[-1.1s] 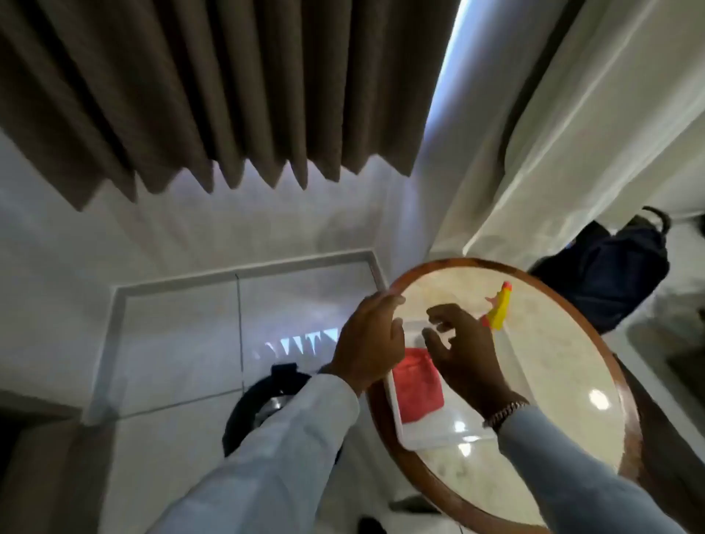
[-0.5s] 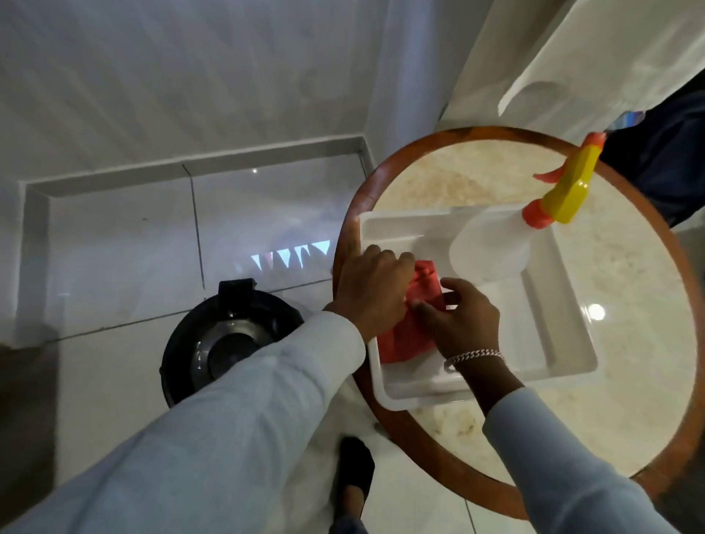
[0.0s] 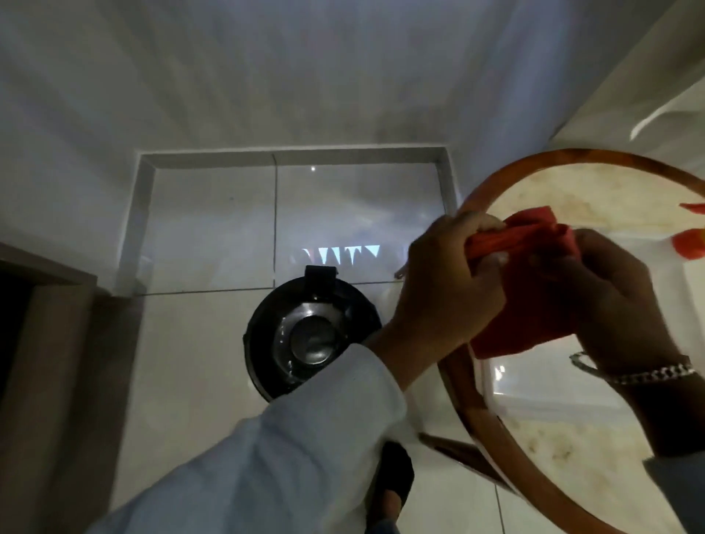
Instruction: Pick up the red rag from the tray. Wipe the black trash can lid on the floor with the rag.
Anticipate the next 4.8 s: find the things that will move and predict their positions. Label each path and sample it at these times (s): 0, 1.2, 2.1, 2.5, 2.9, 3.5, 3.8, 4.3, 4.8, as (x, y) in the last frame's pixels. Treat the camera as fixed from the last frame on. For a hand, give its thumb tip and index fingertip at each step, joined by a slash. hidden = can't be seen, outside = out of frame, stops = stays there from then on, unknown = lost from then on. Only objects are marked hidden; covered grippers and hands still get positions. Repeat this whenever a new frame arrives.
red rag: (527, 282) (311, 309) (290, 330) (308, 334) (283, 330) (313, 339) (288, 352) (312, 344) (293, 337)
left hand: (500, 247)/(497, 222) (276, 384)/(281, 301) (277, 384)/(280, 301) (276, 385)/(280, 301) (277, 385)/(282, 302) stops
right hand: (534, 251)/(528, 249) (305, 322)/(318, 290) (287, 334)/(292, 317) (301, 356)/(303, 330) (274, 344)/(278, 326) (305, 361)/(305, 340) (283, 371)/(282, 351) (308, 359)/(308, 340) (286, 344)/(294, 328)

